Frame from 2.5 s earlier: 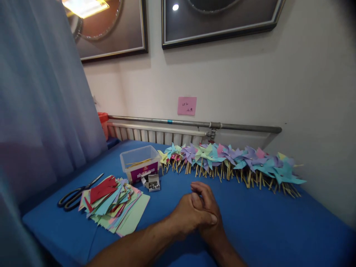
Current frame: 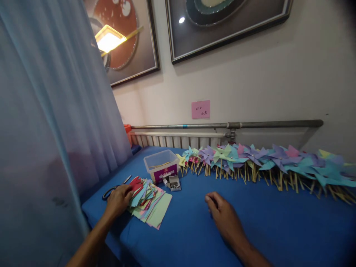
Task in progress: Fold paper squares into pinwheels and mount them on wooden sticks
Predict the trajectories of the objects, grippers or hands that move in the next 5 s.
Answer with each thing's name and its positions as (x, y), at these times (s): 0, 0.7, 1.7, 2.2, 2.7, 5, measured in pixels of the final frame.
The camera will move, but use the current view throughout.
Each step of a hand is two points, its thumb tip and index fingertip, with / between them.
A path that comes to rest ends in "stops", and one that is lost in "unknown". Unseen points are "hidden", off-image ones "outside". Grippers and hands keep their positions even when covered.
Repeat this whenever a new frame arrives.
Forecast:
red paper square (pinwheel): (135, 185) (131, 182) (138, 170) (210, 180) (217, 197) (219, 198)
left hand: (131, 190)/(133, 188) (125, 180)/(126, 180) (135, 172)/(135, 171) (200, 174)/(197, 177) (213, 187)/(207, 189) (216, 196)/(209, 197)
right hand: (205, 196)/(205, 202) (206, 196)/(205, 202) (208, 193)/(206, 199) (235, 185)/(215, 181) (223, 189)/(221, 191) (216, 194)/(215, 194)

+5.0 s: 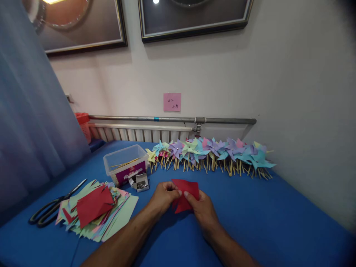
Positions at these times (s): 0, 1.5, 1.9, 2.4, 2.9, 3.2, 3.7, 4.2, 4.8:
red paper square (pinwheel): (185, 194) (183, 200) (183, 200) (183, 201) (183, 198) (178, 192) (183, 201) (183, 201) (185, 198)
left hand: (183, 192)/(177, 193) (181, 194)/(175, 195) (185, 194)/(176, 195) (186, 192)/(177, 196) (185, 192)/(176, 195) (176, 186)/(170, 189) (185, 191)/(176, 194) (185, 185)/(177, 194) (184, 190)/(178, 195)
right hand: (183, 190)/(182, 189) (183, 189)/(185, 187) (183, 187)/(185, 189) (183, 188)/(186, 190) (184, 188)/(185, 188) (189, 183)/(185, 183) (183, 189)/(186, 185) (183, 190)/(187, 189) (185, 188)/(189, 188)

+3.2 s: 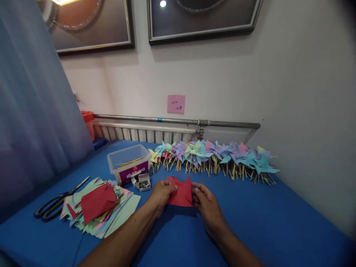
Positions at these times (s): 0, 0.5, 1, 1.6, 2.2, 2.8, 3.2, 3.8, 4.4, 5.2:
red paper square (pinwheel): (181, 193) (186, 202) (186, 202) (188, 199) (186, 200) (185, 200) (185, 200) (186, 200) (183, 195) (178, 192)
left hand: (179, 187)/(172, 189) (188, 192)/(178, 195) (188, 187)/(180, 195) (186, 192)/(181, 196) (187, 193)/(180, 194) (186, 191)/(180, 193) (184, 193)/(179, 193) (184, 194)/(180, 194) (181, 190)/(176, 189) (176, 188)/(172, 188)
right hand: (192, 185)/(188, 184) (186, 190)/(189, 187) (186, 191)/(190, 191) (188, 189)/(192, 190) (187, 189)/(191, 189) (188, 190)/(190, 190) (187, 191)/(190, 190) (187, 192)/(189, 190) (189, 189)/(188, 180) (187, 195)/(181, 187)

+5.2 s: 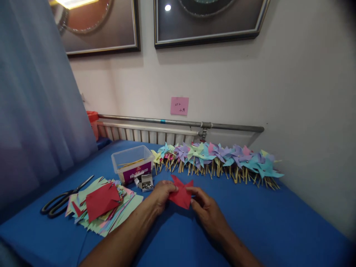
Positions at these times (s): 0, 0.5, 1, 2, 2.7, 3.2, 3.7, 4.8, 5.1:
red paper square (pinwheel): (181, 194) (185, 198) (188, 199) (188, 201) (181, 192) (184, 189) (184, 190) (184, 190) (190, 196)
left hand: (179, 190)/(175, 190) (187, 195)/(182, 195) (188, 196)/(183, 195) (189, 196)/(182, 196) (181, 189)/(176, 190) (185, 192)/(181, 192) (185, 191)/(181, 192) (187, 191)/(183, 193) (191, 196)/(188, 197)
right hand: (190, 197)/(184, 189) (189, 193)/(190, 195) (189, 192)/(194, 184) (189, 193)/(192, 184) (183, 206)/(181, 194) (187, 194)/(187, 200) (187, 195)/(187, 202) (189, 192)/(189, 197) (188, 192)/(187, 194)

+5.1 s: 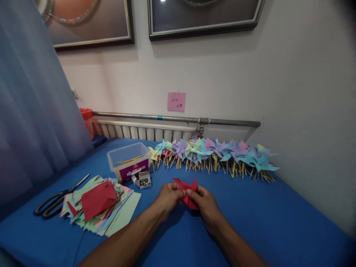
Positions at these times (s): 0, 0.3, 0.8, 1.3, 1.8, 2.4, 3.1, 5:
left hand: (188, 192)/(186, 193) (190, 192)/(187, 194) (190, 193)/(185, 196) (188, 191)/(184, 196) (187, 191)/(184, 194) (185, 188)/(181, 191) (145, 181)/(143, 182) (168, 192)/(169, 195)
right hand: (186, 188)/(185, 189) (186, 188)/(185, 190) (188, 188)/(187, 189) (187, 187)/(187, 189) (186, 189)/(186, 189) (188, 188)/(188, 191) (192, 186)/(192, 188) unknown

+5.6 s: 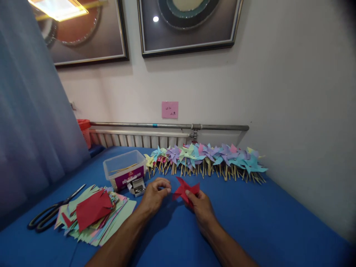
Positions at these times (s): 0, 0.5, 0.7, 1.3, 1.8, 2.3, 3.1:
small metal thumbtack: (169, 189) (179, 197) (179, 197) (178, 197) (177, 197) (177, 197) hidden
left hand: (169, 190)/(171, 191) (179, 197)/(178, 198) (179, 197)/(178, 198) (178, 197)/(177, 197) (178, 196)/(177, 196) (178, 196)/(177, 196) (174, 186)/(170, 190)
right hand: (184, 189)/(186, 190) (179, 192)/(179, 191) (179, 192)/(178, 191) (178, 193)/(178, 192) (177, 194)/(177, 191) (178, 193)/(178, 193) (180, 191)/(179, 189)

